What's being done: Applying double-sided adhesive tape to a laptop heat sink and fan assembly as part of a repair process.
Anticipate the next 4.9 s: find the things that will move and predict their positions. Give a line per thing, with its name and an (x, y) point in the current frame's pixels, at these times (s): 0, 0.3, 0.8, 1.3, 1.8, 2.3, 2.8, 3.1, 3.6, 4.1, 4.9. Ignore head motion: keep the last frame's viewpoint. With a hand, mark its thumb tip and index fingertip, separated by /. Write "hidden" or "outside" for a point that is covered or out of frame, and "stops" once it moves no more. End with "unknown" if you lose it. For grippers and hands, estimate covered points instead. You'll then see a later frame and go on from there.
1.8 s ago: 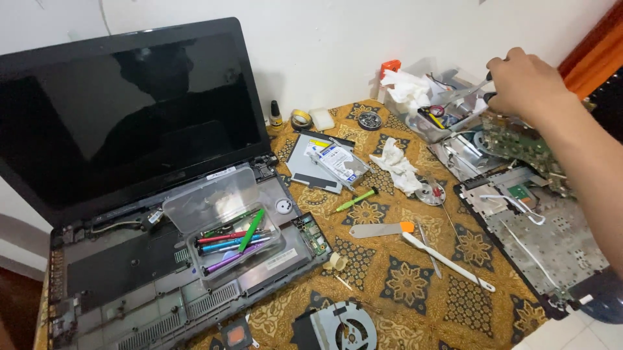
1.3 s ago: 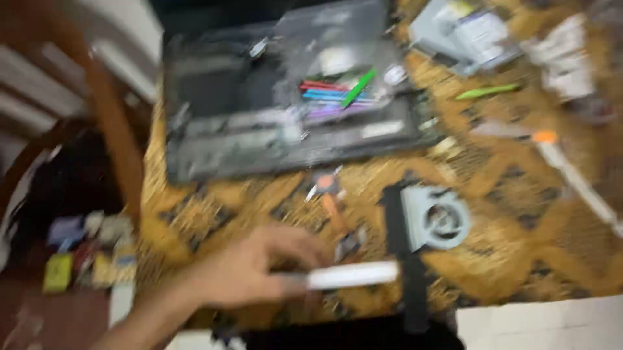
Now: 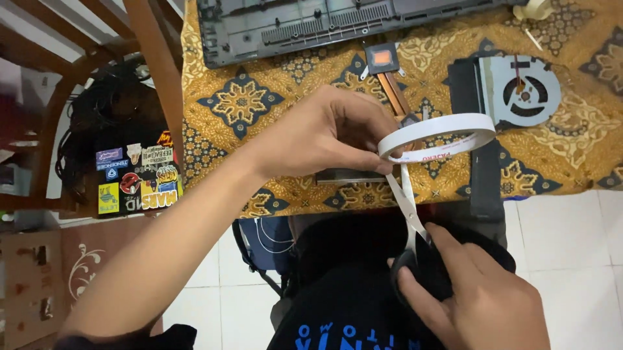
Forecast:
black-handled scissors: (414, 226) (409, 223) (403, 226) (401, 223) (403, 223) (436, 240) outside outside outside hidden hidden
roll of white double-sided tape: (436, 138) (443, 138) (447, 138) (448, 140) (449, 140) (447, 85) outside outside outside outside hidden
left hand: (392, 171)/(401, 157) (392, 169)/(404, 153) (395, 170)/(401, 157) (395, 171)/(399, 159) (396, 171)/(400, 159) (387, 144)/(397, 120) (457, 87)/(466, 60) outside/(614, 29) (612, 40)/outside (444, 90)/(436, 87) (366, 150)/(369, 133)
right hand: (408, 270)/(430, 219) (399, 270)/(421, 222) (392, 266)/(412, 227) (391, 267)/(406, 235) (393, 267)/(403, 243) (454, 270)/(454, 237) outside outside outside (444, 208)/(431, 166) (401, 192)/(394, 168)

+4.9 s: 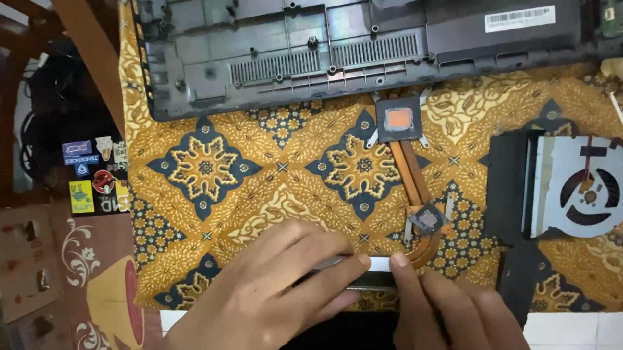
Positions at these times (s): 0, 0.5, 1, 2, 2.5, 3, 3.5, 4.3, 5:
copper laptop heat sink with fins: (424, 220) (424, 220) (424, 220) (424, 220) (424, 220) (419, 221) (422, 250) (437, 254) (502, 228)
left hand: (361, 293)/(367, 266) (353, 284)/(357, 247) (379, 330)/(384, 259) (292, 331)/(267, 252) (303, 322)/(278, 258) (285, 314)/(277, 271) outside/(319, 344) outside outside
right hand: (402, 293)/(397, 259) (398, 301)/(399, 262) (392, 312)/(403, 263) (417, 326)/(406, 263) (410, 307)/(401, 243) (365, 301)/(357, 249) (426, 344)/(405, 272) outside/(423, 320) outside/(530, 319)

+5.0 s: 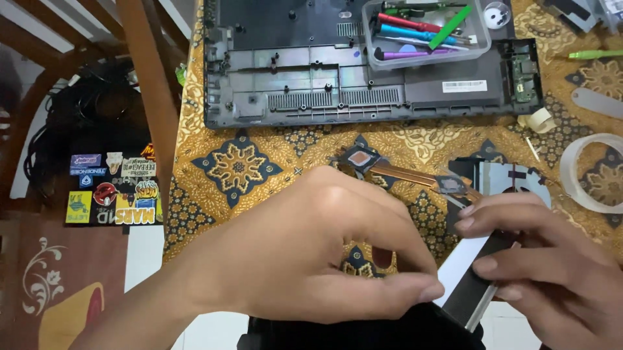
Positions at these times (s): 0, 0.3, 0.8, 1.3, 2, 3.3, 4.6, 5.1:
copper laptop heat sink with fins: (454, 189) (458, 190) (463, 186) (467, 185) (453, 194) (438, 206) (451, 184) (441, 190)
left hand: (434, 288)/(431, 289) (441, 310)/(441, 298) (449, 306)/(441, 300) (449, 293)/(452, 291) (431, 308)/(436, 297) (397, 300)/(401, 265) (437, 318)/(425, 311) (397, 315)/(399, 312)
right hand: (508, 276)/(476, 261) (496, 283)/(459, 264) (488, 289)/(458, 272) (492, 290)/(457, 275) (458, 299)/(446, 270) (433, 319)/(412, 280) (472, 303)/(523, 257) outside

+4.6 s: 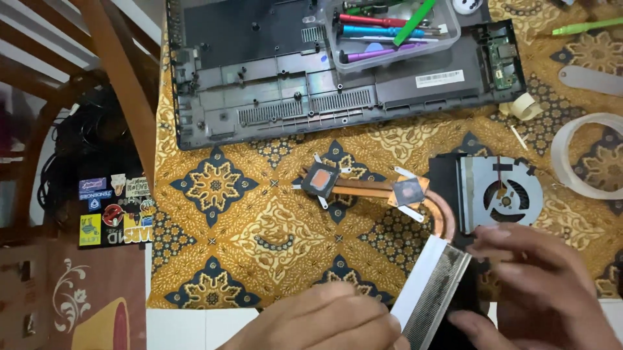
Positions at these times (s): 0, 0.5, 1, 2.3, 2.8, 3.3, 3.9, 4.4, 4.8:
copper laptop heat sink with fins: (409, 194) (409, 197) (396, 192) (401, 191) (402, 192) (400, 195) (389, 196) (387, 185) (384, 195)
left hand: (401, 338)/(392, 330) (371, 332)/(375, 326) (360, 343)/(359, 322) (404, 304)/(384, 335) (389, 297)/outside (398, 327)/(394, 332) (372, 349)/(375, 339) (382, 344)/(366, 342) (358, 323)/(363, 299)
right hand: (454, 313)/(501, 263) outside (506, 323)/(529, 255) (385, 279)/(371, 291) (455, 311)/(425, 257) (444, 313)/(422, 247) (428, 321)/(415, 238) (429, 310)/(418, 234) (391, 327)/(402, 261)

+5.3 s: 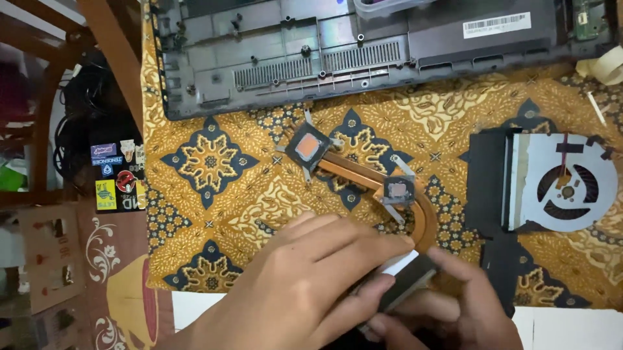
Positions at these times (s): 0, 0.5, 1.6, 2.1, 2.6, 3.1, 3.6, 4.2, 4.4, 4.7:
left hand: (393, 281)/(410, 244) (388, 266)/(414, 223) (409, 252)/(411, 238) (396, 257)/(411, 237) (417, 246)/(398, 235) (408, 220)/(399, 261) (398, 238)/(398, 261) (397, 232)/(399, 266) (403, 240)/(398, 246) (409, 246)/(389, 246)
right hand: (362, 326)/(371, 266) (376, 295)/(377, 270) (392, 278)/(383, 241) (406, 294)/(402, 257) (414, 298)/(412, 255) (413, 318)/(402, 287) (420, 327)/(409, 274) (425, 326)/(408, 276) (426, 324)/(411, 271) (467, 305)/(429, 260)

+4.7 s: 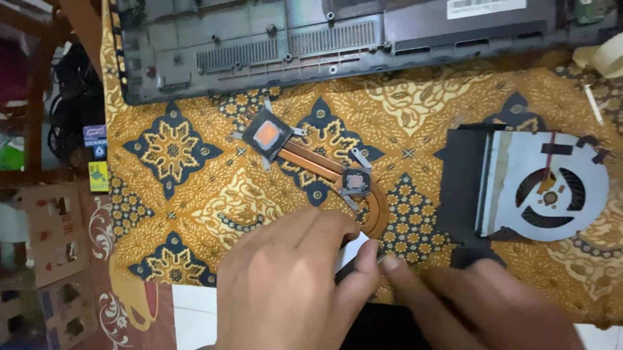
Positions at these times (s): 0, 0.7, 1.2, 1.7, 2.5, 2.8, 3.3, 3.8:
left hand: (368, 241)/(347, 240) (362, 242)/(354, 242) (357, 242)/(365, 266) (354, 238)/(350, 249) (354, 256)/(362, 248) (345, 247)/(348, 242) (340, 242)/(327, 247) (325, 254)/(319, 248)
right hand: (430, 305)/(391, 256) (404, 304)/(385, 260) (392, 323)/(406, 280) (411, 311)/(392, 274) (410, 302)/(383, 267) (396, 301)/(381, 263) (388, 298)/(379, 249) (391, 281)/(368, 243)

